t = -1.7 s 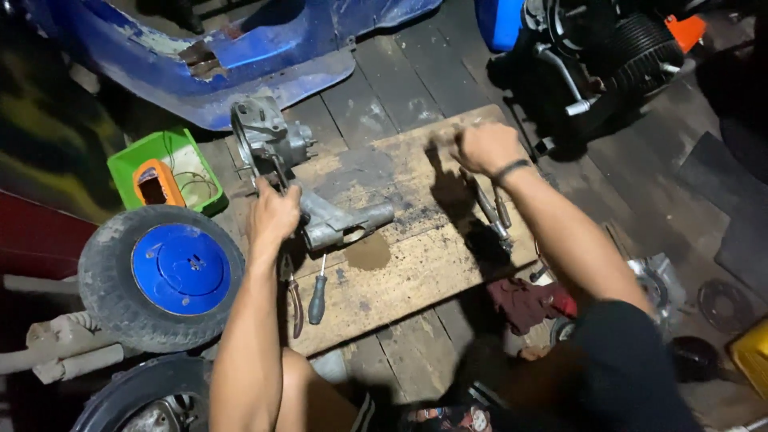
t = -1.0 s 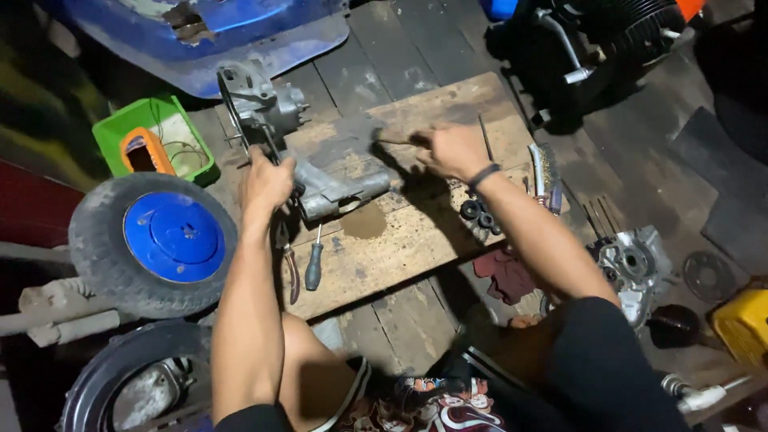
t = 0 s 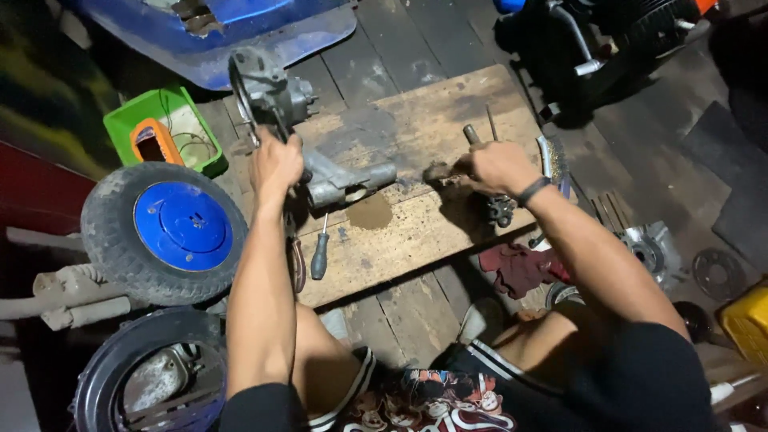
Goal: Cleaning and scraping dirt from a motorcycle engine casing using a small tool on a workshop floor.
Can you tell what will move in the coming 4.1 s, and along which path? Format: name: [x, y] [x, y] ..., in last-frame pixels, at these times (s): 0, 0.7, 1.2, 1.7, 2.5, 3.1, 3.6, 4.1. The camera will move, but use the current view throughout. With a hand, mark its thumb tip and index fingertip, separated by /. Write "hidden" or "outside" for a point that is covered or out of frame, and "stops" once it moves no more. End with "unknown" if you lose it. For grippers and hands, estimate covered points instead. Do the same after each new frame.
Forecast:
wooden-handled paintbrush: [454, 172] [449, 187] [445, 184] [457, 151] [466, 203] [482, 177] [488, 173] [482, 179]
left hand: [302, 139]/[267, 130] [303, 91]/[270, 98] [296, 96]/[263, 96] [291, 114]/[257, 111] [290, 125]/[266, 121] [287, 130]/[273, 132] [287, 134]/[274, 135] [284, 127]/[277, 135]
right hand: [463, 183]/[473, 170] [455, 201]/[467, 193] [449, 197]/[476, 189] [464, 164]/[476, 165] [487, 194]/[497, 203] [489, 182]/[506, 180] [510, 165]/[512, 175] [482, 179]/[495, 177]

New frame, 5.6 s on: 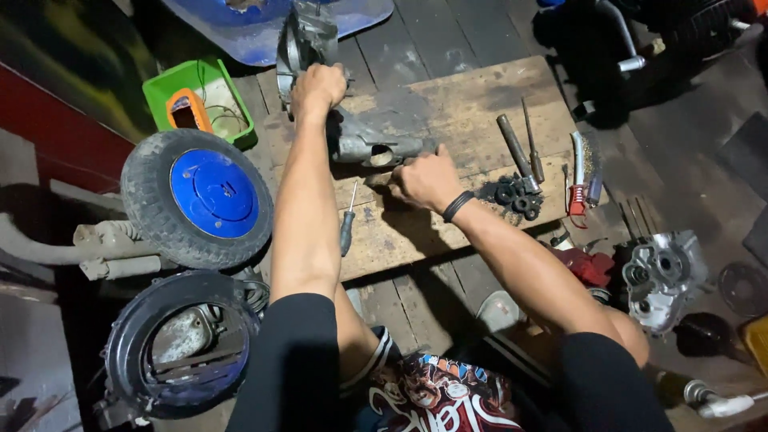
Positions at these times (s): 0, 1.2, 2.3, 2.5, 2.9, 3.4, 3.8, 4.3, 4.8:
wooden-handled paintbrush: [386, 180] [491, 184] [460, 184] [398, 183] [445, 198] [434, 175] [495, 189] [510, 186] [390, 198]
left hand: [335, 68]/[326, 80] [336, 73]/[325, 87] [330, 79]/[317, 87] [331, 77]/[319, 86] [331, 80]/[319, 85] [333, 79]/[321, 86] [331, 80]/[318, 87] stops
right hand: [389, 191]/[417, 187] [512, 170]/[529, 186] [470, 197]/[487, 191] [400, 193]/[430, 197] [441, 205]/[479, 206] [432, 184]/[469, 191] [502, 182]/[534, 195] [513, 187]/[550, 197] [393, 202]/[420, 215]

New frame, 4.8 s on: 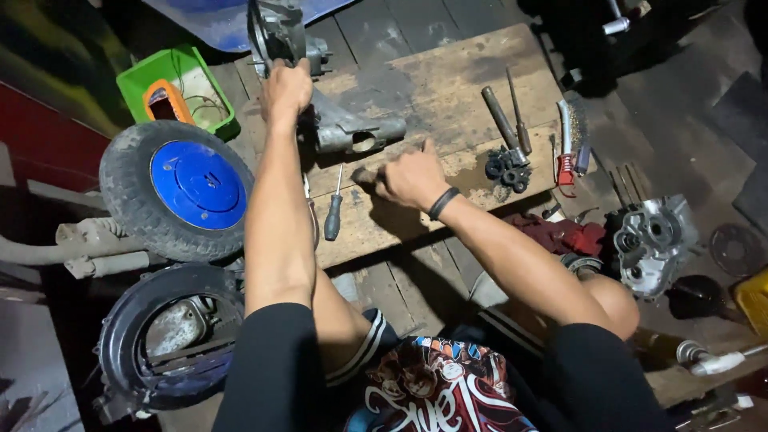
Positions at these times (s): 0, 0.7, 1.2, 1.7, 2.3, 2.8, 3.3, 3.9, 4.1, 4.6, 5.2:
wooden-handled paintbrush: [373, 178] [401, 172] [464, 164] [477, 174] [395, 204] [413, 211] [488, 193] [492, 209] [514, 183] [526, 196] [543, 185]
left hand: [302, 63]/[286, 64] [301, 65]/[290, 71] [301, 66]/[289, 71] [301, 68]/[291, 70] [301, 69]/[289, 72] [301, 69]/[293, 77] [300, 69]/[293, 76] [299, 71]/[290, 80] [302, 70]/[289, 77] [301, 72]/[294, 80] [305, 72]/[289, 76]
right hand: [376, 181]/[404, 193] [422, 175]/[438, 188] [463, 174]/[504, 170] [518, 163]/[521, 182] [400, 222]/[420, 213] [422, 226]/[428, 203] [502, 208]/[504, 183] [504, 224]/[537, 222] [554, 182]/[558, 196] [542, 203]/[533, 200] [568, 182]/[564, 195]

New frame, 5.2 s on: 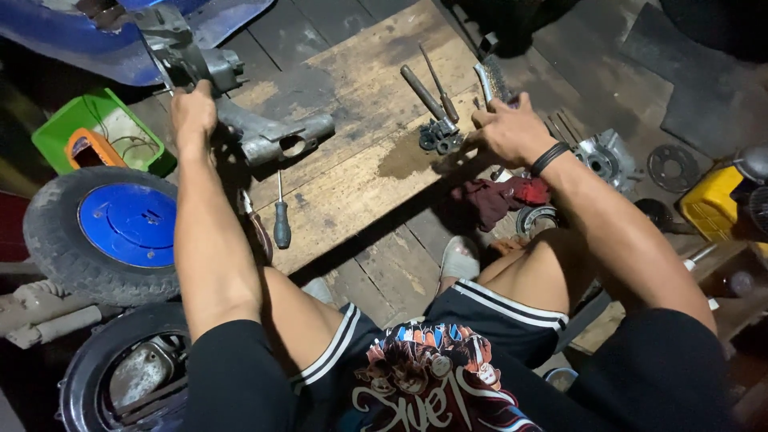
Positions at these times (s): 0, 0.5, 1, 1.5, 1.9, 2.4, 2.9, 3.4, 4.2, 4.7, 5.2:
wooden-handled paintbrush: [468, 146] [375, 180] [360, 167] [397, 104] [415, 123] [374, 145] [365, 149] [385, 164] [310, 145] [313, 147] [317, 150]
left hand: [209, 86]/[197, 94] [208, 90]/[195, 96] [200, 88]/[201, 98] [203, 89]/[196, 98] [204, 88]/[196, 99] [201, 102]/[204, 106] [204, 92]/[199, 100] [203, 94]/[197, 102] [200, 82]/[192, 90] stops
right hand: [488, 138]/[490, 151] [391, 182]/[402, 168] [370, 181]/[369, 158] [408, 109]/[424, 109] [432, 113]/[437, 126] [386, 138]/[399, 157] [380, 140]/[391, 149] [400, 167]/[409, 168] [336, 155]/[328, 147] [339, 147]/[330, 147] [340, 151]/[324, 151]

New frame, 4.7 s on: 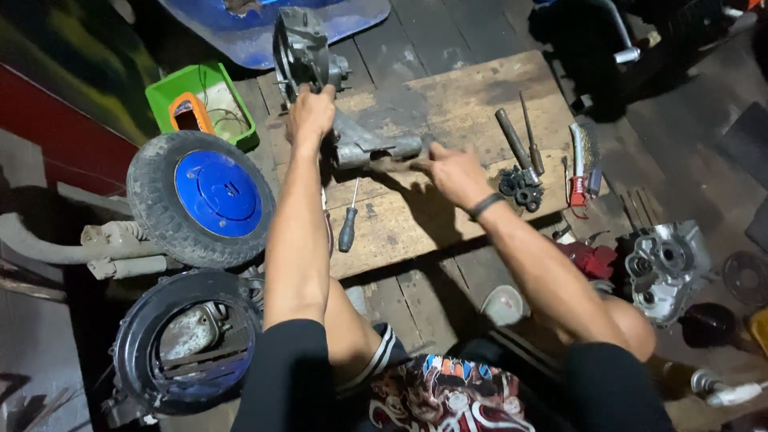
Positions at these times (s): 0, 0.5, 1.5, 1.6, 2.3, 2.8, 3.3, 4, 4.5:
wooden-handled paintbrush: [402, 166] [409, 170] [399, 178] [436, 178] [480, 183] [471, 187] [490, 153] [522, 147] [480, 155]
left hand: [329, 89]/[313, 92] [328, 90]/[315, 94] [326, 91]/[311, 93] [327, 90]/[313, 92] [325, 93]/[312, 96] [328, 94]/[314, 97] [327, 94]/[313, 97] [325, 104]/[312, 103] [321, 122]/[308, 114]
right hand: [427, 172]/[417, 170] [432, 178]/[416, 173] [404, 189]/[412, 191] [446, 193]/[454, 196] [485, 201]/[499, 200] [471, 199]/[486, 204] [502, 171]/[503, 169] [532, 158]/[540, 174] [494, 166]/[496, 155]

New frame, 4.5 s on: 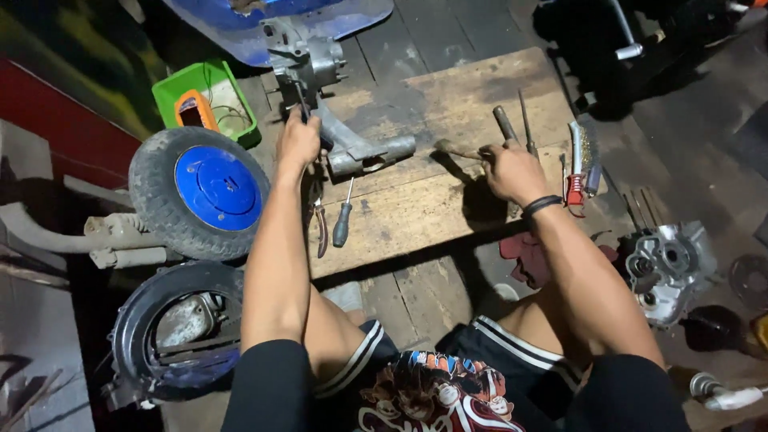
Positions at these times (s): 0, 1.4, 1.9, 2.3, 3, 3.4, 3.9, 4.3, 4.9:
grey metal engine casing: [319, 101] [316, 100] [317, 94] [314, 96] [315, 103] [308, 94] [302, 91] [342, 84] [410, 137]
wooden-handled paintbrush: [468, 152] [424, 193] [423, 192] [429, 195] [429, 213] stops
left hand: [315, 119]/[303, 111] [316, 111]/[310, 106] [316, 107]/[306, 98] [321, 118]/[301, 97] [315, 132]/[304, 118] [313, 131]/[304, 117] [306, 134]/[301, 117] [316, 140]/[327, 116] [345, 163]/[358, 134]
right hand: [486, 165]/[489, 154] [448, 191]/[455, 198] [441, 199]/[447, 209] [444, 201]/[448, 210] [424, 178]/[438, 178] [322, 66]/[346, 81] [283, 56]/[312, 56] [326, 34]/[353, 46] [405, 94]/[400, 99]

